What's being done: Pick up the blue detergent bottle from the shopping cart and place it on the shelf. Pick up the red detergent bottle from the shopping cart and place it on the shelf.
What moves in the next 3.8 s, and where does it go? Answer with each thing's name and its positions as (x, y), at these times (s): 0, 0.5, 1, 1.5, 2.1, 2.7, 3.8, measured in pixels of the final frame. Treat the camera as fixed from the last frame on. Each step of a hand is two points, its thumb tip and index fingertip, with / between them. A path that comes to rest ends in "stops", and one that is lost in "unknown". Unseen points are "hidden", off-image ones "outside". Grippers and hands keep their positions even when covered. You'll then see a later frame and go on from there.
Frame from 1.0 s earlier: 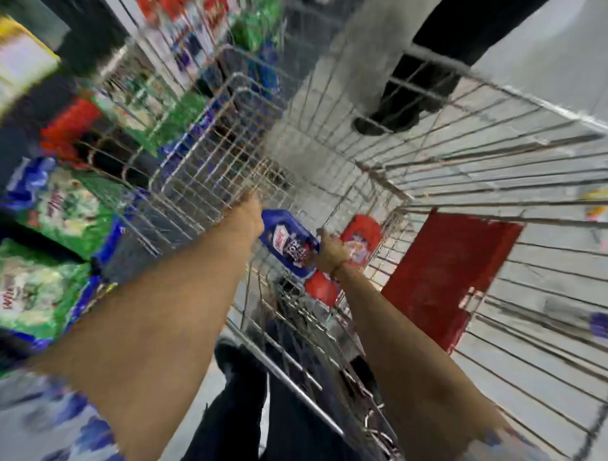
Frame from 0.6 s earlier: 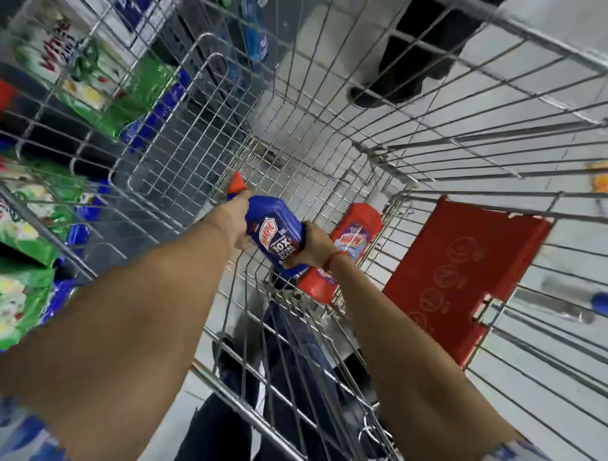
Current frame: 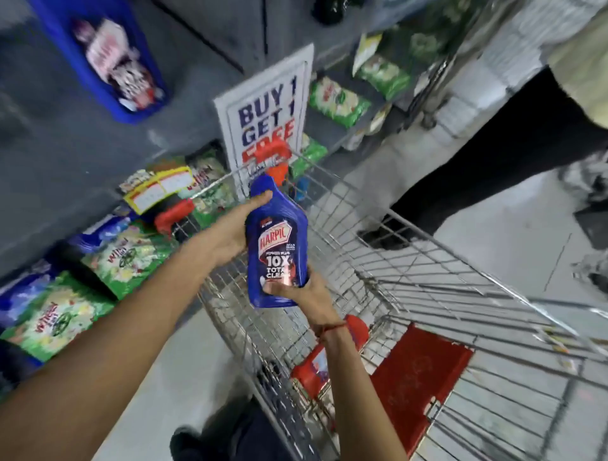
blue Harpic bottle: (276, 242) (100, 183) outside outside outside stops
red Harpic bottle: (328, 357) (328, 357) hidden hidden (329, 351) (341, 342) (314, 261)
left hand: (273, 196)/(281, 206) (51, 127)/(72, 140) outside outside (266, 262)/(268, 248) (305, 331)/(311, 330) (304, 259)/(304, 264)
right hand: (266, 297)/(275, 267) (118, 272)/(115, 215) outside (5, 183)/(33, 133) (316, 352)/(323, 350) (320, 356)/(321, 364) (302, 292)/(318, 275)

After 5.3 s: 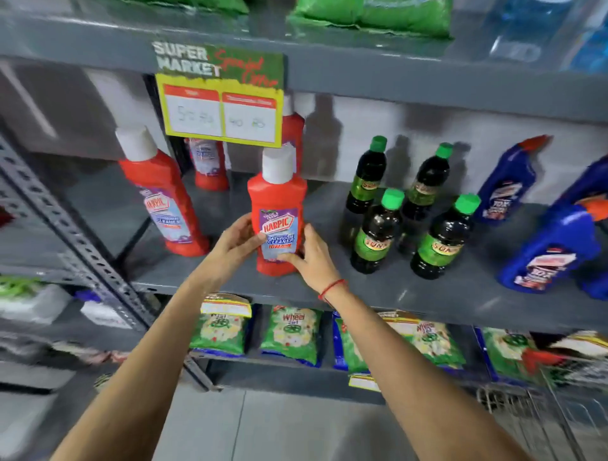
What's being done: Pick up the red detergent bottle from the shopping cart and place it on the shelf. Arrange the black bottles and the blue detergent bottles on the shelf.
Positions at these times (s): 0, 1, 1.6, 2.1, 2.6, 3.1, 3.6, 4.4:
red Harpic bottle: (163, 198) (165, 198) (164, 199) (194, 215) (194, 215) (194, 215) hidden hidden
blue Harpic bottle: (598, 283) (598, 283) (598, 283) (598, 283) (598, 283) (598, 283) (598, 283) outside
left hand: (266, 235)/(271, 218) (208, 245)/(169, 237) (210, 248)/(167, 238) (280, 285)/(258, 266) (384, 267)/(359, 245) (380, 268)/(357, 247) (507, 303)/(493, 275) (533, 291)/(512, 270)
right hand: (279, 255)/(294, 230) (260, 260)/(280, 233) (261, 257)/(279, 230) (373, 281)/(385, 275) (418, 276)/(440, 252) (423, 278)/(440, 254) (596, 295)/outside (593, 282)/outside

